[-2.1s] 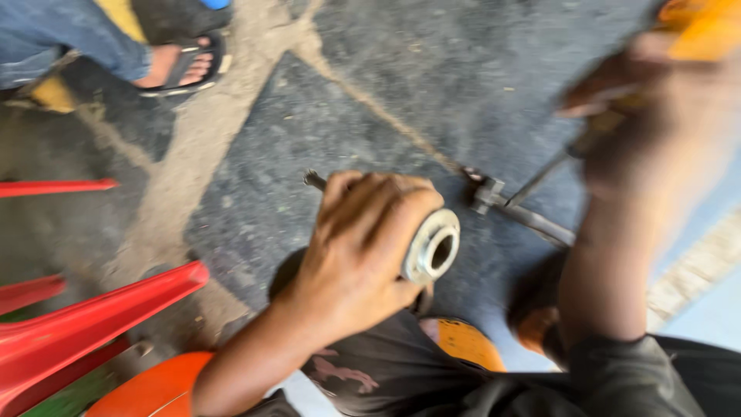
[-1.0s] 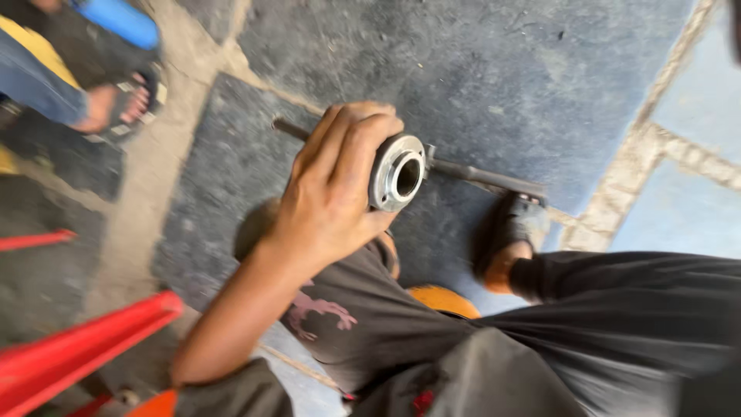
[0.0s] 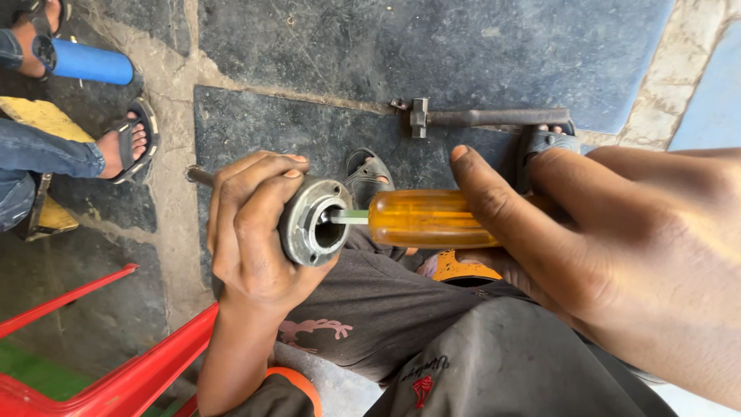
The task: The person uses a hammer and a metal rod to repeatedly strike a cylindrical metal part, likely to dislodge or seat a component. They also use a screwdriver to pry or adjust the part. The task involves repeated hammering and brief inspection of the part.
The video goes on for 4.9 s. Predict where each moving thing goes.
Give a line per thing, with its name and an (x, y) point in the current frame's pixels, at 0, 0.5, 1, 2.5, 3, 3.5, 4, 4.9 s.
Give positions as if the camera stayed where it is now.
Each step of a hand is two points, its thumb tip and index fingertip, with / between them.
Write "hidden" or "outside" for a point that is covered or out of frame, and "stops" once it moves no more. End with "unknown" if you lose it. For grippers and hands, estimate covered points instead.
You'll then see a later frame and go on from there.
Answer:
cylindrical metal part with shaft: (303, 218) (319, 219) (341, 183) hidden hidden hidden hidden (370, 181)
yellow-handled screwdriver: (452, 219) (444, 213) (438, 184) (403, 98) (453, 94) (470, 95) (471, 99) (348, 155)
hammer: (480, 118) (480, 118) (480, 118) (480, 118) (480, 118) (480, 118) (480, 118) (465, 127)
left hand: (335, 201)/(289, 177) (339, 191)/(308, 177) (368, 190)/(344, 143) (387, 81)/(401, 95) (410, 141)/(399, 130) (416, 151)/(393, 132) (421, 158)/(398, 138) (369, 178)/(350, 163)
right hand: (490, 275)/(468, 158) (510, 253)/(462, 163) (526, 199)/(463, 132) (419, 147)/(411, 129) (420, 158)/(413, 141) (416, 158)/(406, 135) (415, 160)/(413, 144) (474, 165)/(474, 128)

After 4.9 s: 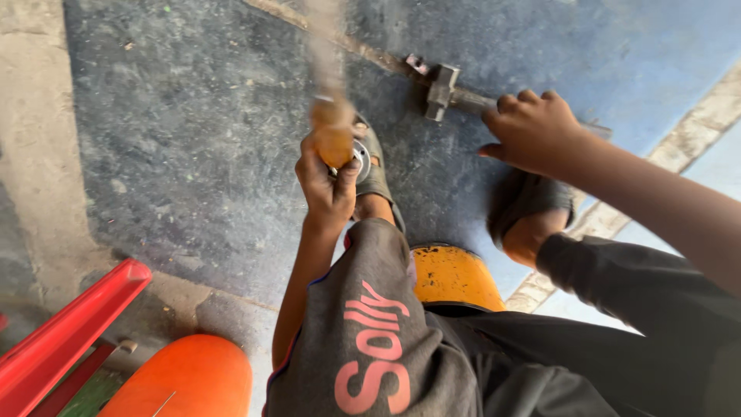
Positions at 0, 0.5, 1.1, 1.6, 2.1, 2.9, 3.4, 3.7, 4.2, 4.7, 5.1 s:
cylindrical metal part with shaft: (358, 161) (368, 153) (379, 154) (373, 158) (376, 130) (417, 83) (399, 76) (406, 80) (391, 26) (361, 27) outside
yellow-handled screwdriver: (331, 116) (267, 80) (217, 127) (235, 136) (183, 94) (326, 61) stops
hammer: (480, 104) (504, 111) (504, 111) (504, 111) (504, 111) (504, 111) (517, 141) (491, 144) (556, 62) (444, 127) (465, 84)
left hand: (360, 161)/(332, 127) (302, 179)/(347, 126) (349, 160)/(321, 130) (357, 156)/(346, 136) (304, 110)/(295, 94) (426, 133)/(418, 117) (407, 118)/(397, 91) (410, 80)/(393, 79) (406, 13)/(378, 30) (355, 12)/(326, 17) outside
right hand: (477, 155)/(489, 108) (353, 190)/(346, 112) (364, 184)/(360, 124) (347, 194)/(336, 123) (367, 168)/(364, 108) (434, 106)/(435, 92) (520, 169)/(532, 168) (488, 171)/(496, 153) (522, 146)/(520, 120) (467, 149)/(461, 143) (479, 140)/(490, 130)

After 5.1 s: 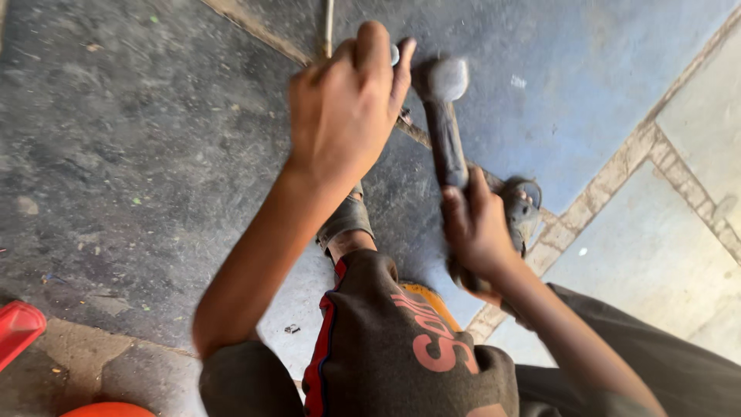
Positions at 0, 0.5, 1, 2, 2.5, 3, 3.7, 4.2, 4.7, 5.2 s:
cylindrical metal part with shaft: (394, 54) (354, 74) (344, 62) (353, 67) (330, 102) (352, 85) (370, 99) (392, 111) (417, 94) (366, 67)
hammer: (448, 145) (479, 169) (461, 168) (454, 174) (441, 168) (512, 136) (458, 162) (454, 178) (465, 170) (492, 227)
left hand: (393, 49)/(372, 61) (344, 49)/(321, 54) (339, 27)/(309, 31) (343, 32)/(324, 23) (287, 115)/(283, 111) (350, 115)/(352, 138) (366, 141)/(370, 159) (390, 132)/(399, 153) (409, 147)/(406, 161) (373, 121)/(373, 147)
right hand: (450, 190)/(455, 183) (462, 222)/(476, 199) (441, 215)/(452, 205) (434, 209)/(447, 201) (420, 203)/(433, 197) (501, 200)/(479, 177) (442, 197)/(457, 186) (447, 193)/(447, 202) (466, 204)/(467, 182) (493, 236)/(487, 216)

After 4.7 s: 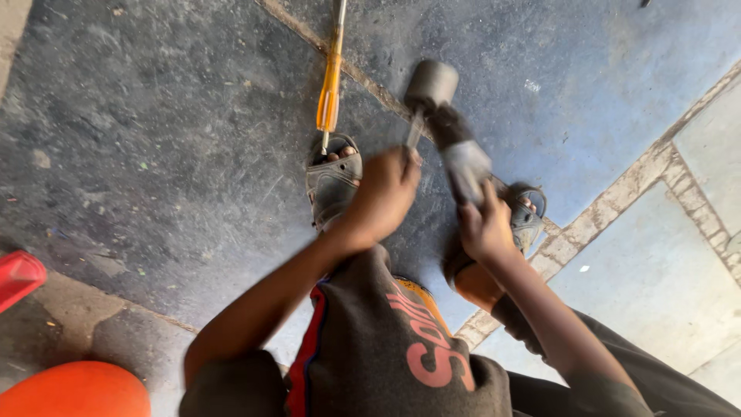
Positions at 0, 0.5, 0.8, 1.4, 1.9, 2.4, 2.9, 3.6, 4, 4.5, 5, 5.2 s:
cylindrical metal part with shaft: (428, 90) (381, 59) (392, 71) (386, 48) (398, 58) (374, 56) (360, 14) (362, 63) (366, 108) (600, 66) hidden outside
hammer: (465, 168) (484, 227) (480, 172) (486, 200) (535, 157) (557, 168) (472, 160) (476, 204) (512, 128) (486, 138) hidden hidden
left hand: (415, 142)/(411, 156) (382, 113)/(380, 139) (374, 134)/(371, 157) (378, 114)/(376, 139) (389, 123)/(388, 156) (369, 128)/(370, 154) (352, 116)/(353, 152) (356, 134)/(358, 169) (360, 177)/(361, 203) (480, 251)/(448, 274) outside outside/(565, 386)
right hand: (465, 204)/(468, 183) (487, 238)/(484, 218) (492, 209)/(493, 190) (489, 242)/(496, 214) (537, 197)/(530, 186) (541, 212)/(547, 184) (487, 198)/(494, 182) (470, 213)/(482, 177) (514, 153)/(514, 172) (475, 142)/(489, 157) unknown

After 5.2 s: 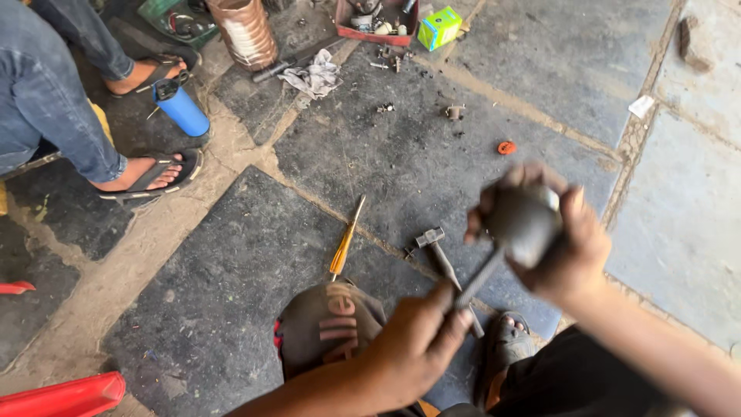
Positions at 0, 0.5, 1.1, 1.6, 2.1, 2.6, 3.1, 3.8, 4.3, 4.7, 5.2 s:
cylindrical metal part with shaft: (521, 226) (492, 408) (501, 399) (494, 391) (500, 376) (499, 354) (483, 368) (471, 367) stops
left hand: (471, 315)/(460, 317) (501, 346)/(483, 311) (520, 298)/(490, 294) (514, 315)/(498, 301) (520, 330)/(495, 304) (515, 323)/(497, 305) (499, 317)/(491, 289) (505, 313)/(490, 300) (501, 317)/(491, 301) (502, 315)/(493, 293) (495, 316)/(488, 298)
right hand: (582, 197)/(511, 177) (520, 415)/(486, 374) (520, 391)/(486, 359) (518, 377)/(480, 358) (515, 396)/(509, 359) (486, 367)/(508, 319) (484, 381)/(503, 342) (469, 375)/(482, 348) (468, 378)/(481, 349) (474, 384)/(483, 355) (472, 377)/(472, 349)

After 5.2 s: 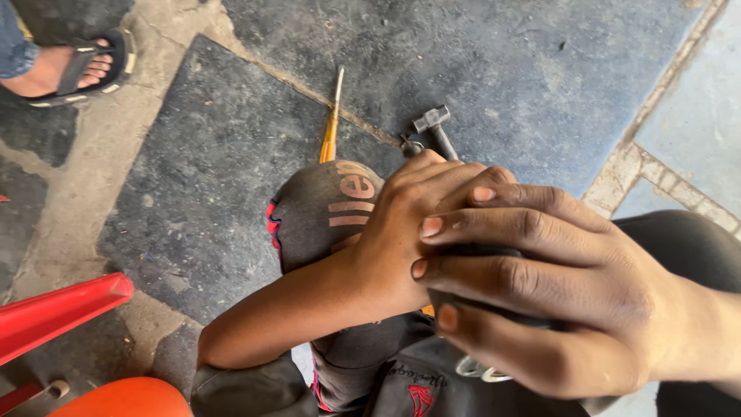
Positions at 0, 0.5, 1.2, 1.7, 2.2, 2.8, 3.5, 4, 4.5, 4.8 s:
cylindrical metal part with shaft: (463, 307) (467, 339) (485, 125) (515, 94) (547, 125) (413, 119) (338, 67) outside outside outside
hammer: (440, 137) (440, 137) (440, 137) (440, 137) (440, 137) (440, 137) (448, 170) (485, 117) (590, 267) (458, 76)
left hand: (502, 235)/(493, 209) (495, 230)/(488, 210) (538, 217)/(502, 199) (581, 197)/(555, 152) (590, 204)/(559, 186) (446, 169)/(423, 197) (356, 128)/(347, 126) (294, 21)/(320, 61) outside outside/(287, 19)
right hand: (457, 332)/(455, 308) (461, 338)/(449, 299) (468, 99)/(483, 36) (487, 109)/(535, 96) (533, 108)/(511, 98) (446, 90)/(469, 54) (407, 133)/(410, 156) (408, 114)/(417, 127) (457, 206)/(440, 154) (427, 90)/(418, 108)

